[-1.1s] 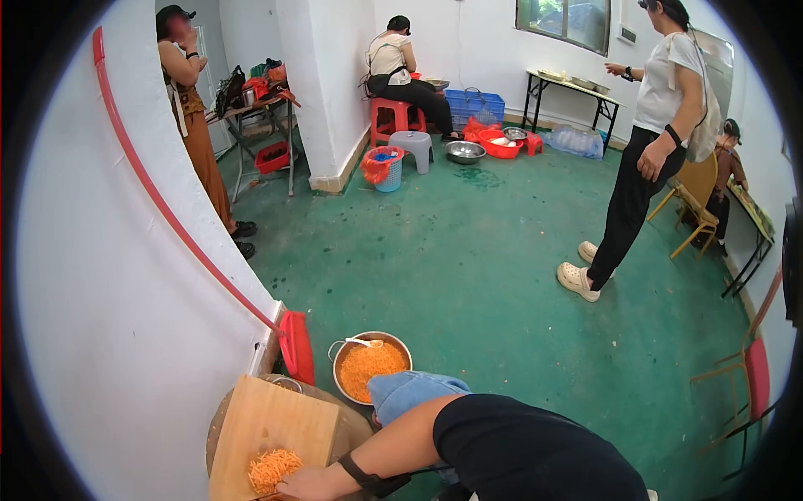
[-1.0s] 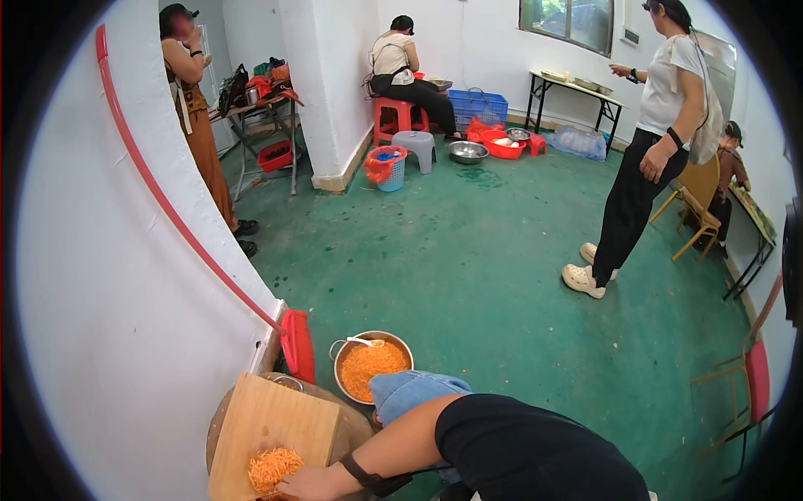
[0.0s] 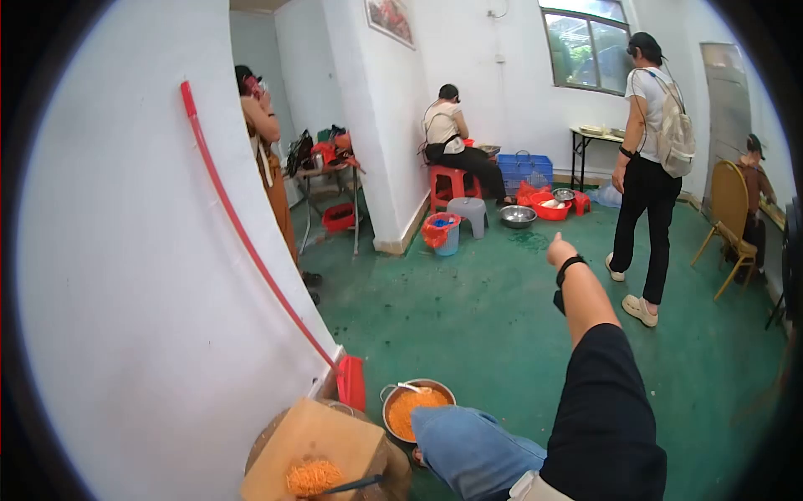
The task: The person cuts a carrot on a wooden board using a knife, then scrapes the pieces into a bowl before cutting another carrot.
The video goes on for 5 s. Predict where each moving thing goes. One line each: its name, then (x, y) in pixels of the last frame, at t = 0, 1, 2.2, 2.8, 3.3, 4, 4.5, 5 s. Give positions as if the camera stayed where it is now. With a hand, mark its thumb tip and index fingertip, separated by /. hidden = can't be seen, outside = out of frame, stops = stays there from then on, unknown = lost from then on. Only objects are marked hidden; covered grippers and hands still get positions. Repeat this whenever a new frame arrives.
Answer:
black kitchen knife: (349, 486) (298, 495) (293, 496) (287, 493) (284, 494) (279, 499) (290, 500) (293, 500)
left hand: (293, 472)/(289, 471) outside outside outside outside outside outside outside
right hand: (553, 248)/(561, 234) (328, 488)/(321, 486) (322, 490)/(319, 487) (318, 489)/(315, 487) (316, 491)/(312, 489) outside outside (317, 494)/(316, 494)

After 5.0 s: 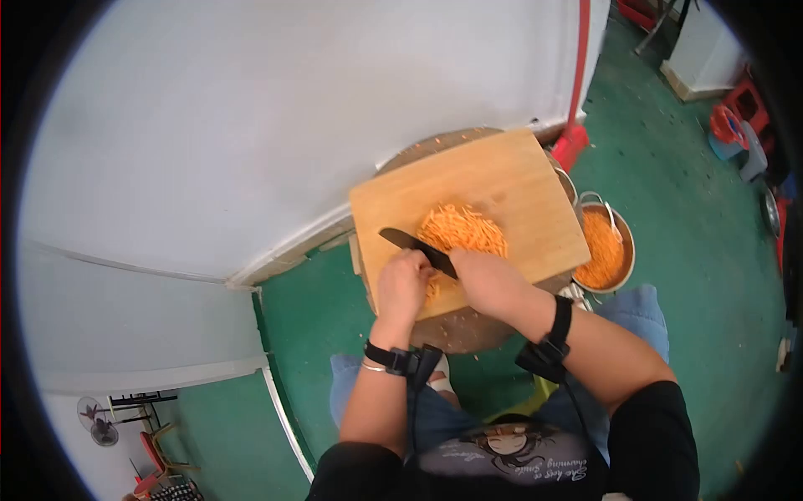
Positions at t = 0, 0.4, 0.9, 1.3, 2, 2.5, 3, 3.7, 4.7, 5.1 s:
small bunch of carrot strips: (430, 282) (432, 288) (431, 285) (431, 285) (429, 285) (431, 277) (432, 273) (436, 278) (429, 294) (426, 298)
right hand: (460, 268)/(458, 265) (469, 278)/(467, 273) (465, 273)/(466, 266) (462, 273)/(461, 267) (466, 274)/(464, 268) (481, 268)/(477, 262) (478, 272)/(474, 266) (459, 274)/(460, 268) (448, 282)/(450, 277) (442, 280)/(444, 279)

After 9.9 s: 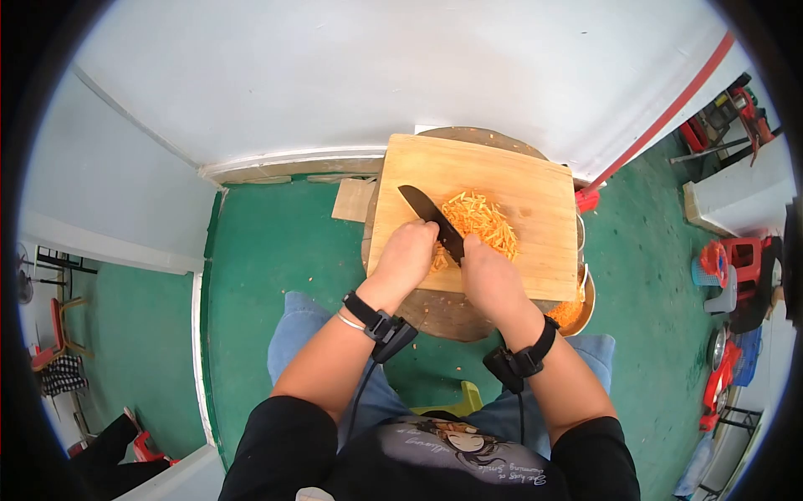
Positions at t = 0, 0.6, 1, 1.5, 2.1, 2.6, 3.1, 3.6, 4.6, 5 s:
black kitchen knife: (435, 219) (434, 221) (444, 219) (439, 215) (438, 215) (433, 217) (454, 216) (463, 214) (448, 214) (436, 220)
left hand: (430, 249)/(429, 238) (433, 247)/(430, 240) (435, 248)/(433, 244) (435, 247)/(431, 242) (433, 249)/(432, 246) (430, 248)/(431, 244) (442, 256)/(438, 237) (430, 223)/(433, 217) (443, 249)/(439, 241) (441, 249)/(436, 244)
right hand: (473, 260)/(473, 256) (472, 262)/(472, 257) (473, 261)/(480, 256) (469, 257)/(473, 252) (469, 256)/(471, 250) (460, 260)/(467, 254) (487, 257)/(489, 252) (487, 255)/(497, 249) (477, 256)/(477, 250) (472, 260)/(472, 255)

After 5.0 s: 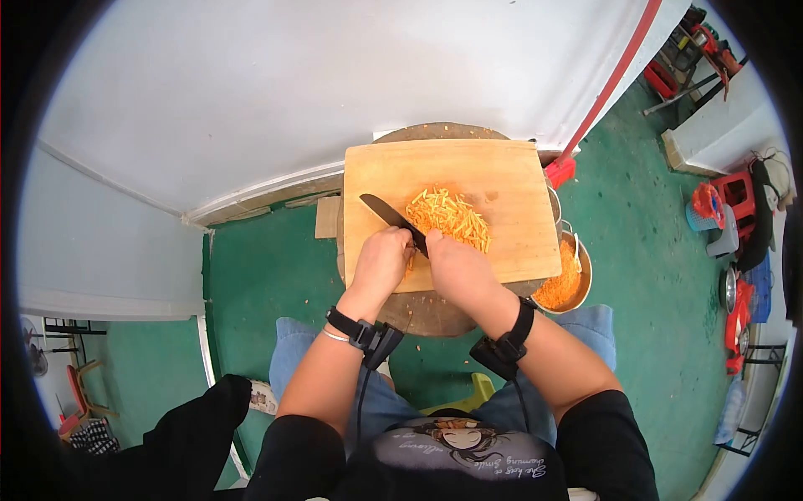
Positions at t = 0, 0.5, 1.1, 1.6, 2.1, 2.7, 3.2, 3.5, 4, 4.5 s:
black kitchen knife: (398, 223) (406, 222) (410, 217) (400, 224) (411, 229) (417, 228) (404, 227) (406, 230) stops
left hand: (410, 251)/(404, 246) (411, 255)/(405, 250) (409, 253)/(404, 249) (408, 253)/(405, 251) (409, 255)/(407, 251) (409, 255)/(405, 253) (409, 256)/(405, 253) (406, 255)/(404, 252) (407, 259)/(401, 259) (395, 254)/(392, 249)

